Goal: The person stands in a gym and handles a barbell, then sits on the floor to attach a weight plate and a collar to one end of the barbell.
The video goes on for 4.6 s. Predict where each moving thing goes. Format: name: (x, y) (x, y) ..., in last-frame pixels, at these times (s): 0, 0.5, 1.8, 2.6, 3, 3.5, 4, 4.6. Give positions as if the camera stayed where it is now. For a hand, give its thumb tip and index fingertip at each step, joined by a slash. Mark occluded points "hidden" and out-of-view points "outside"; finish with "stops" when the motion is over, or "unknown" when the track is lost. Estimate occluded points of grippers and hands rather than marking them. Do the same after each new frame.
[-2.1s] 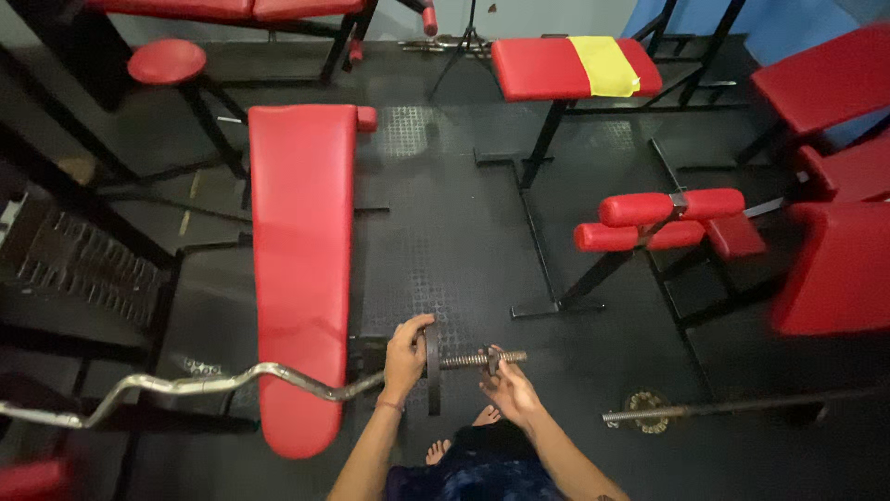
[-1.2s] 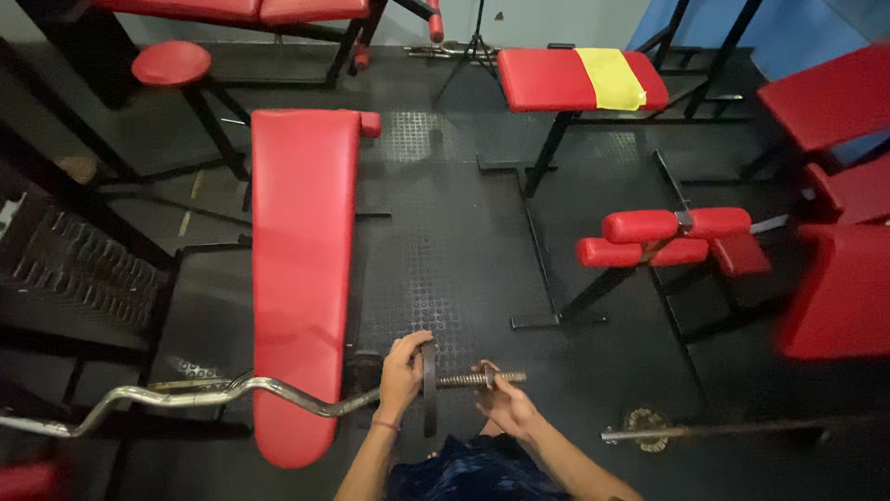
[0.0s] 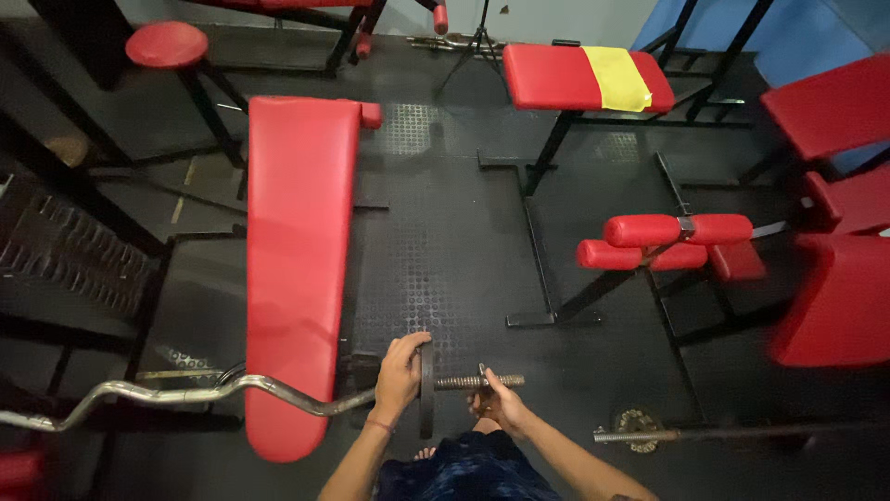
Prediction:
right hand: (488, 371)/(474, 404) (494, 368)/(476, 356) (493, 368)/(477, 408) (488, 372)/(473, 357) (491, 384)/(474, 383) (488, 377)/(470, 375) (485, 365)/(468, 358) (494, 394)/(479, 400)

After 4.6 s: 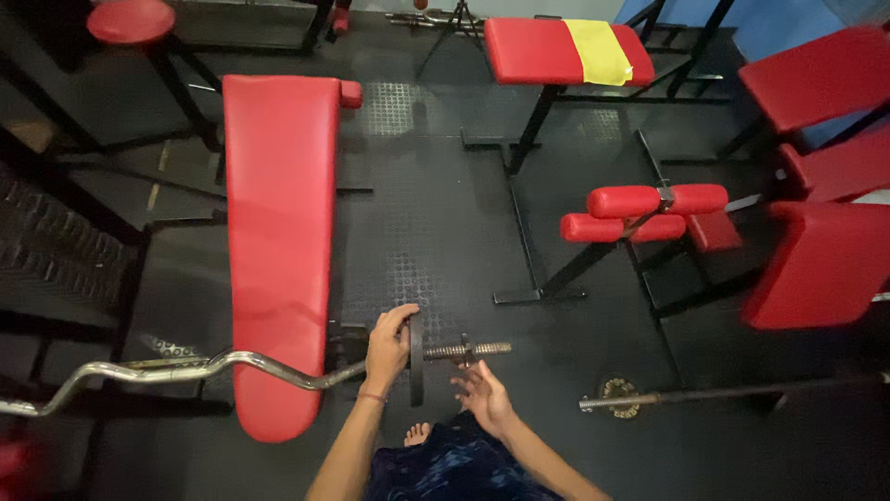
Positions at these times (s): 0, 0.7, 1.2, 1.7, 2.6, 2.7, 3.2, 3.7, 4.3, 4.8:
right hand: (481, 363)/(467, 369) (481, 364)/(483, 372) (471, 354)/(468, 339) (477, 346)/(460, 336) (466, 361)/(466, 372) (469, 361)/(472, 376) (476, 369)/(465, 368) (477, 368)/(472, 368) (471, 368)/(462, 361) (464, 363)/(460, 367)

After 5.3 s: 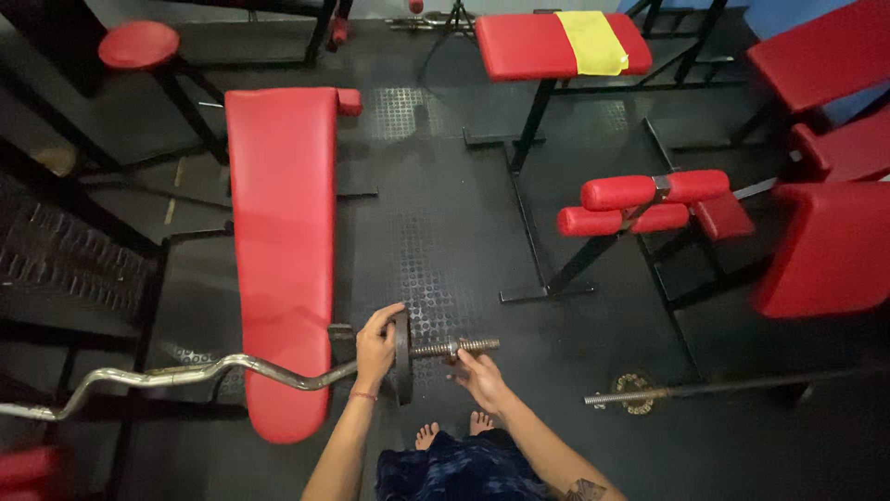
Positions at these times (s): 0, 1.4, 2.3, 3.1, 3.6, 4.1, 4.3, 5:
left hand: (390, 328)/(404, 307) (390, 321)/(403, 307) (389, 324)/(404, 307) (388, 325)/(404, 307) (390, 321)/(403, 306) (433, 319)/(437, 311) (436, 327)/(434, 320) (434, 329)/(431, 329)
right hand: (458, 351)/(458, 362) (459, 353)/(452, 356) (458, 345)/(444, 352) (458, 338)/(440, 339) (462, 348)/(446, 353) (460, 343)/(444, 352) (455, 359)/(442, 379) (456, 337)/(451, 351)

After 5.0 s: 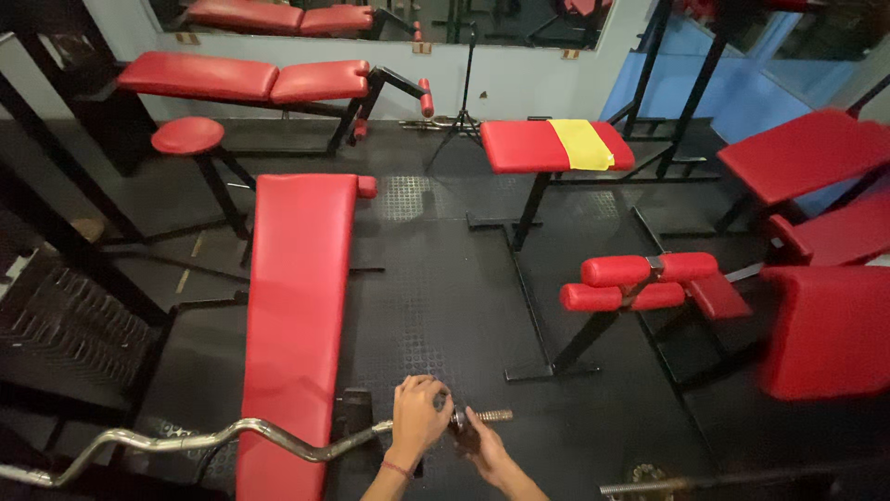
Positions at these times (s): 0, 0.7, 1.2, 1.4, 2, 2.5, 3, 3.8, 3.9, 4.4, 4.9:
right hand: (469, 408)/(464, 423) (466, 409)/(463, 440) (466, 409)/(468, 444) (466, 410)/(469, 436) (464, 415)/(468, 442) (464, 412)/(450, 410) (466, 416)/(467, 451) (460, 416)/(443, 413) (462, 413)/(444, 404) (463, 413)/(448, 399) (465, 412)/(457, 437)

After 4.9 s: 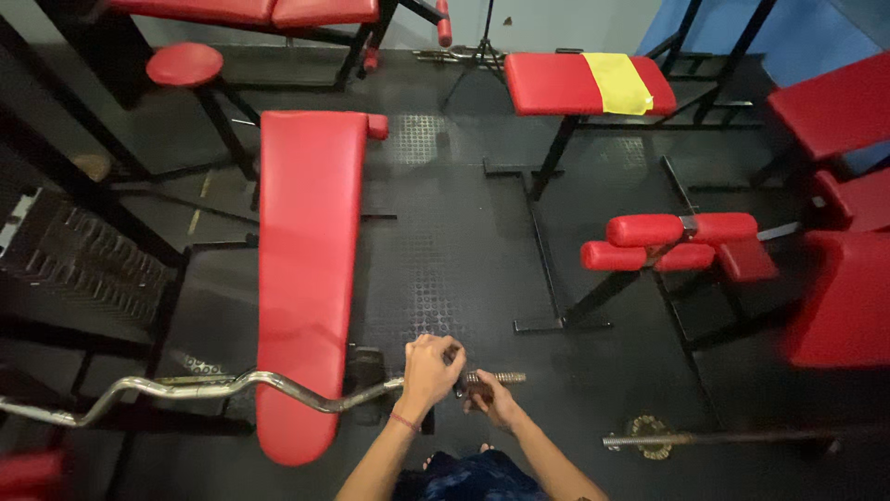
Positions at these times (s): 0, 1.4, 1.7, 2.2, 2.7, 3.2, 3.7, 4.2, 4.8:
right hand: (477, 372)/(468, 395) (481, 363)/(456, 367) (483, 360)/(458, 366) (476, 366)/(462, 377) (474, 365)/(459, 391) (474, 367)/(460, 393) (443, 414)/(452, 410) (446, 396)/(446, 366) (462, 375)/(465, 375)

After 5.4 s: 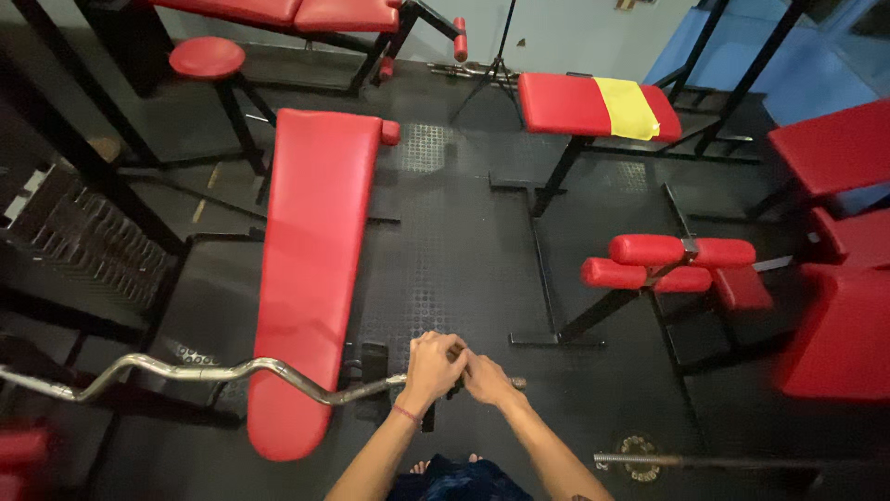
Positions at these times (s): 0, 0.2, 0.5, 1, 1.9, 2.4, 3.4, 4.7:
right hand: (463, 371)/(460, 372) (460, 384)/(454, 370) (460, 363)/(455, 342) (458, 391)/(456, 364) (460, 384)/(461, 358) (454, 389)/(456, 379) (452, 401)/(460, 386) (460, 371)/(460, 368)

